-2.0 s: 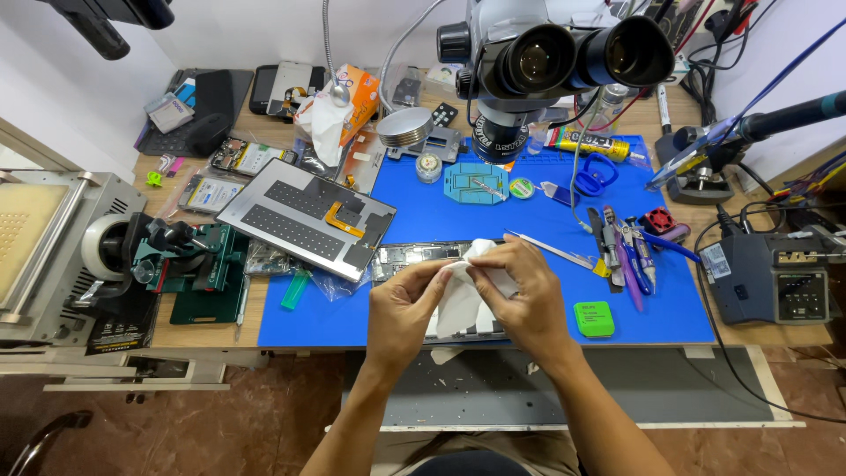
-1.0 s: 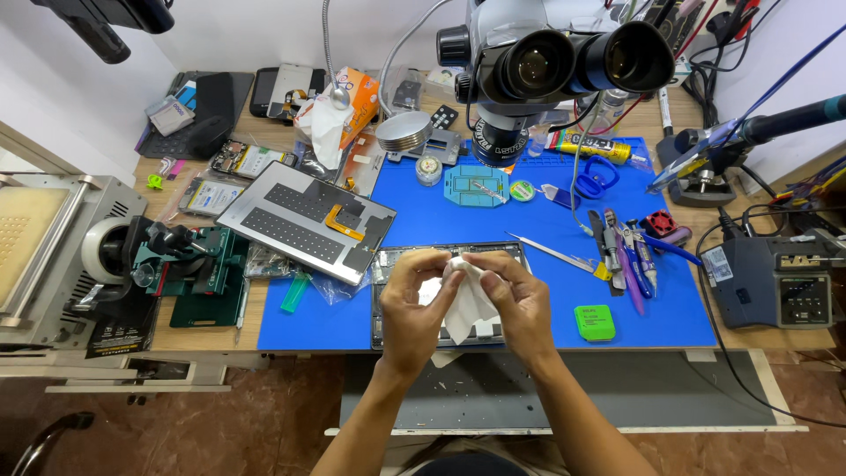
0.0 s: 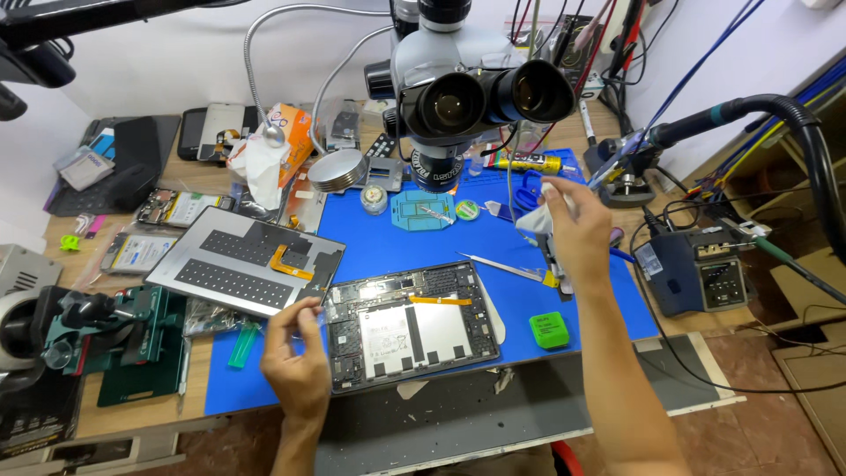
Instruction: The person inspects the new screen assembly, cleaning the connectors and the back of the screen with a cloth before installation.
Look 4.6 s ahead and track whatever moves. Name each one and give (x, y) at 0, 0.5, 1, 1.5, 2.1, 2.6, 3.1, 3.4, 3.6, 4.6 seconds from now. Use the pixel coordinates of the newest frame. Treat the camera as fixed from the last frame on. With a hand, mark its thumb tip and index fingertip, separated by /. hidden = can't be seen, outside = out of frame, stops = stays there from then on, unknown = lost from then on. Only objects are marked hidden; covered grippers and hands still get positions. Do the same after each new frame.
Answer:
white cleaning cloth: (539, 214) hidden hidden hidden hidden hidden (545, 168) (542, 237) (463, 308) (404, 312)
left hand: (310, 323)/(317, 309) (281, 331)/(287, 319) (279, 328)/(286, 318) (279, 331)/(285, 319) (282, 333)/(285, 320) (283, 332)/(286, 321) (283, 335)/(287, 324) (289, 338)/(295, 328) (299, 341)/(306, 333) (296, 342)/(304, 335)
right hand: (544, 198)/(538, 189) (545, 109)/(561, 105) (551, 110)/(568, 103) (550, 103)/(556, 94) (545, 91)/(549, 84) (546, 96)/(550, 87) (553, 148)/(544, 142) (535, 221)/(531, 210) (448, 306)/(435, 290) (404, 313)/(397, 309)

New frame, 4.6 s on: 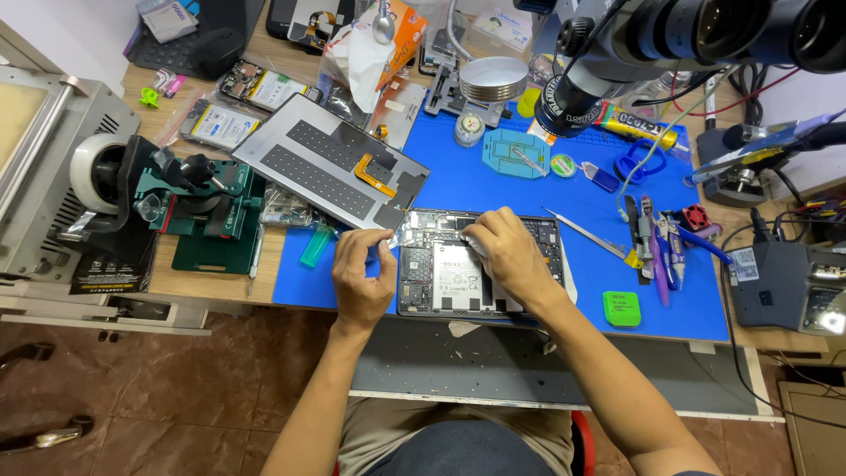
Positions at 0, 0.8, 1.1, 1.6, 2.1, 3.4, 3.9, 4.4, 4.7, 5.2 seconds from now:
white cleaning cloth: (478, 249) (477, 244) (477, 245) (478, 245) (481, 236) (477, 243) (476, 241) (497, 221) (509, 222) (504, 231)
tablet screen assembly with orange flex cable: (332, 168) (332, 168) (332, 168) (332, 168) (332, 168) (332, 168) (332, 168) (333, 169) (333, 169) (377, 189)
left hand: (383, 248)/(393, 244) (383, 249)/(392, 244) (382, 249)/(392, 243) (382, 248)/(393, 243) (383, 248)/(393, 243) (381, 247)/(392, 241) (371, 247)/(380, 235) (343, 217)/(307, 215) (343, 202)/(305, 189) (363, 245)/(332, 210)
right hand: (477, 249)/(472, 243) (473, 253)/(473, 241) (474, 254)/(472, 242) (475, 251)/(473, 243) (471, 247)/(472, 239) (467, 250)/(474, 242) (464, 249)/(473, 241) (479, 225)/(475, 221) (490, 225)/(486, 220) (480, 224)/(471, 221)

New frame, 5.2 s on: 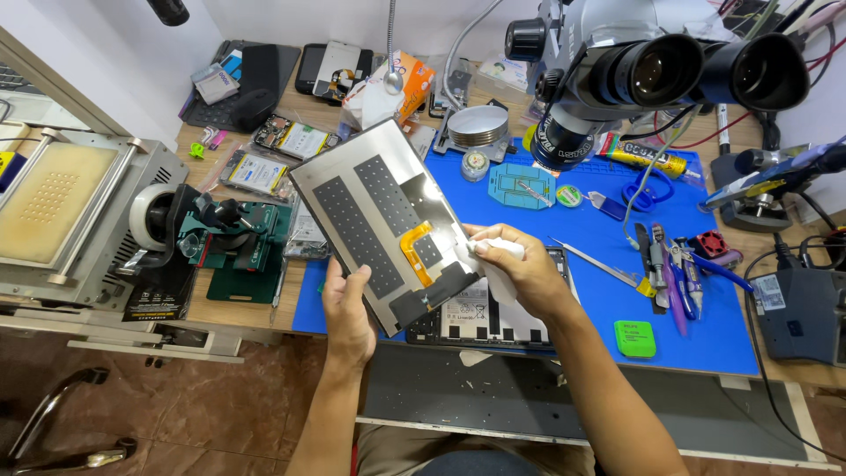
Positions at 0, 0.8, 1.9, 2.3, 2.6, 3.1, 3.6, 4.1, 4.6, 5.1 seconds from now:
white cleaning cloth: (500, 262) (507, 280) (512, 297) (513, 297) (506, 294) (491, 298) (487, 298) (461, 296) stops
tablet screen assembly with orange flex cable: (386, 225) (410, 250) (407, 262) stops
left hand: (371, 276)/(345, 244) (423, 285)/(389, 255) (384, 273)/(352, 260) (375, 269)/(351, 261) (425, 291)/(409, 266) (428, 295)/(418, 281) (436, 295)/(428, 285) (434, 285)/(439, 283) (432, 287)/(439, 287) (435, 291)/(439, 290)
right hand: (476, 255)/(469, 252) (487, 273)/(482, 267) (493, 288)/(489, 283) (494, 285)/(490, 279) (487, 286)/(482, 281) (475, 288)/(469, 281) (469, 291)/(465, 282) (445, 295)/(443, 285) (438, 303)/(441, 292) (441, 303)/(443, 293)

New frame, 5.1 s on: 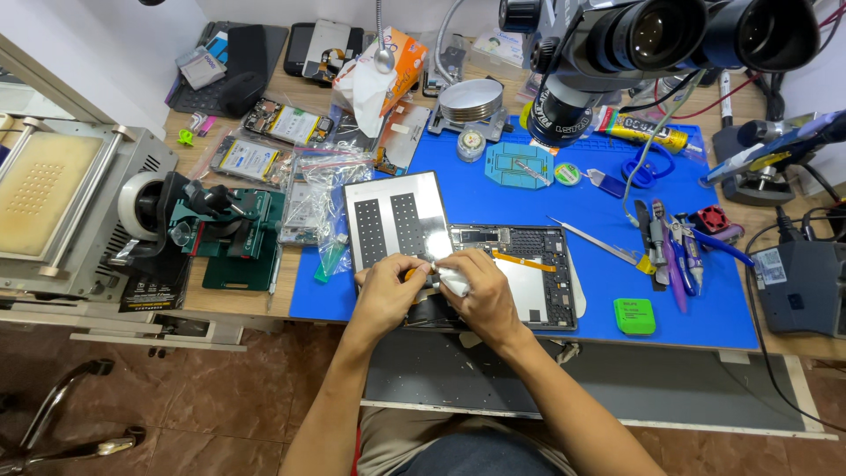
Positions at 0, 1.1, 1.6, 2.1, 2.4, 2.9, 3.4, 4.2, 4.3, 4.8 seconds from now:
white cleaning cloth: (455, 283) (458, 284) (453, 287) (466, 313) (473, 388) (483, 391) stops
tablet screen assembly with orange flex cable: (402, 247) (403, 248) (403, 248) (403, 246) (405, 251) (412, 251) (396, 244) (370, 229) (380, 227) (407, 232)
left hand: (431, 275)/(435, 273) (429, 277)/(433, 277) (432, 276)/(434, 278) (429, 273)/(427, 263) (393, 267)/(372, 248) (369, 265)/(346, 262) (373, 263)/(355, 250) (390, 295)/(354, 301) (400, 293)/(366, 300) (427, 299)/(406, 309)
right hand: (437, 286)/(438, 276) (439, 290)/(445, 282) (435, 291)/(440, 280) (451, 323)/(449, 311) (480, 378)/(472, 354) (470, 311)/(473, 283) (483, 295)/(481, 299) (456, 271)/(452, 260) (463, 272)/(460, 258) (466, 282)/(470, 278)

